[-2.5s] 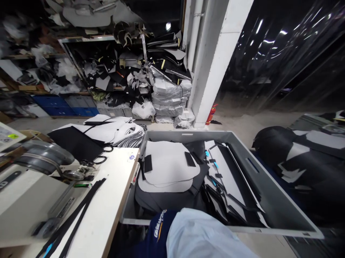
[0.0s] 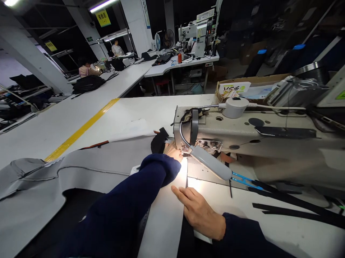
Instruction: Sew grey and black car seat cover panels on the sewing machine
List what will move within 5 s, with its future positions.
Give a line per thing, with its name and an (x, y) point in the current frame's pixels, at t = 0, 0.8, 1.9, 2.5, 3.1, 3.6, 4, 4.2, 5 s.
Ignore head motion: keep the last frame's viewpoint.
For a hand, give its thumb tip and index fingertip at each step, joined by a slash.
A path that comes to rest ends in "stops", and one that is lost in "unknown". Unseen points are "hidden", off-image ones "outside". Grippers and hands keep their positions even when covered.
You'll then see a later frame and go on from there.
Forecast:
grey and black car seat cover: (92, 197) (94, 196) (94, 199) (98, 191) (99, 183) (109, 172) (106, 168) (107, 167) (111, 159)
left hand: (180, 155)/(182, 153) (185, 168)/(184, 157) (182, 196)/(182, 175) (181, 180)/(182, 176) (183, 167)/(182, 170) (128, 180)/(135, 171) (173, 198)/(185, 186) (172, 204)/(181, 190) (172, 189)/(180, 185)
right hand: (186, 201)/(174, 196) (187, 219)/(179, 210) (182, 243)/(174, 225) (178, 211)/(173, 214) (183, 189)/(180, 190) (183, 192)/(179, 193) (176, 207)/(174, 209) (177, 205)/(174, 206) (182, 193)/(180, 194)

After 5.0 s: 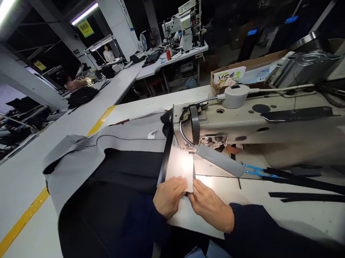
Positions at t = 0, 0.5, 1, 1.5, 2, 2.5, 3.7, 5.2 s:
grey and black car seat cover: (114, 171) (117, 162) (118, 162) (118, 156) (115, 157) (108, 167) stops
short black elastic strap: (239, 183) (239, 183) (239, 183) (239, 183) (239, 183) (240, 176) (192, 170) (203, 200)
left hand: (182, 192)/(190, 186) (186, 175)/(191, 170) (186, 181)/(195, 179) (189, 167)/(193, 167) (188, 163)/(193, 162) (185, 187)/(192, 185) (191, 177)/(199, 176) (199, 199)/(198, 201)
right hand: (193, 194)/(191, 195) (190, 181)/(187, 182) (188, 194)/(184, 189) (184, 182)/(183, 178) (214, 191)/(206, 189) (248, 162)/(245, 160) (206, 210)/(205, 213) (210, 202)/(208, 203)

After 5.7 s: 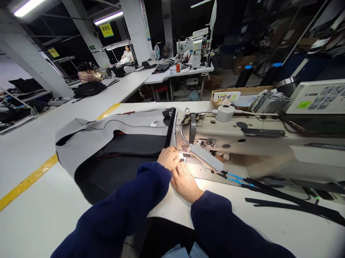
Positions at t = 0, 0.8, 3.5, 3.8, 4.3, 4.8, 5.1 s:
grey and black car seat cover: (116, 148) (116, 147) (85, 208) (87, 201) (85, 200) (86, 200) (68, 199)
left hand: (178, 157)/(177, 161) (181, 154)/(180, 152) (121, 238)/(123, 238) (132, 197)/(131, 173) (129, 202)/(131, 203) (140, 152)/(140, 147) (125, 159)/(140, 169)
right hand: (171, 176)/(171, 166) (174, 179)/(171, 172) (166, 186)/(160, 174) (148, 188)/(147, 178) (149, 176)/(149, 176) (148, 180)/(143, 174) (149, 182)/(143, 172)

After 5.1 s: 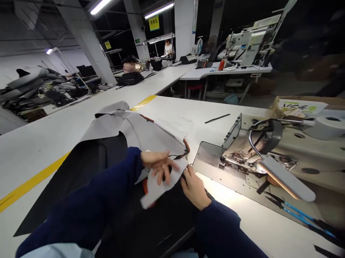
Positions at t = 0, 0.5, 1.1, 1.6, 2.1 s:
grey and black car seat cover: (119, 168) (125, 158) (140, 159) (147, 155) (147, 156)
left hand: (171, 149)/(178, 162) (186, 163)/(193, 157) (217, 173)/(214, 167) (213, 170)/(218, 170) (214, 169)/(211, 165)
right hand: (183, 177)/(179, 166) (189, 180)/(181, 168) (228, 191)/(224, 178) (201, 186)/(195, 177) (218, 186)/(214, 175)

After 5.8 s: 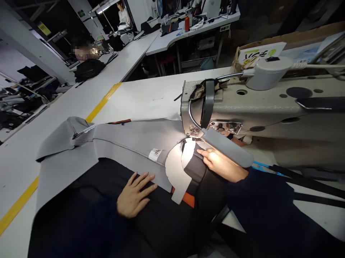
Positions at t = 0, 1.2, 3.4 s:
grey and black car seat cover: (119, 172) (130, 152) (142, 129)
left hand: (147, 196)/(157, 184) (187, 150)/(189, 151) unknown
right hand: (204, 156)/(197, 151) (204, 156)/(196, 151) (167, 180)/(165, 170)

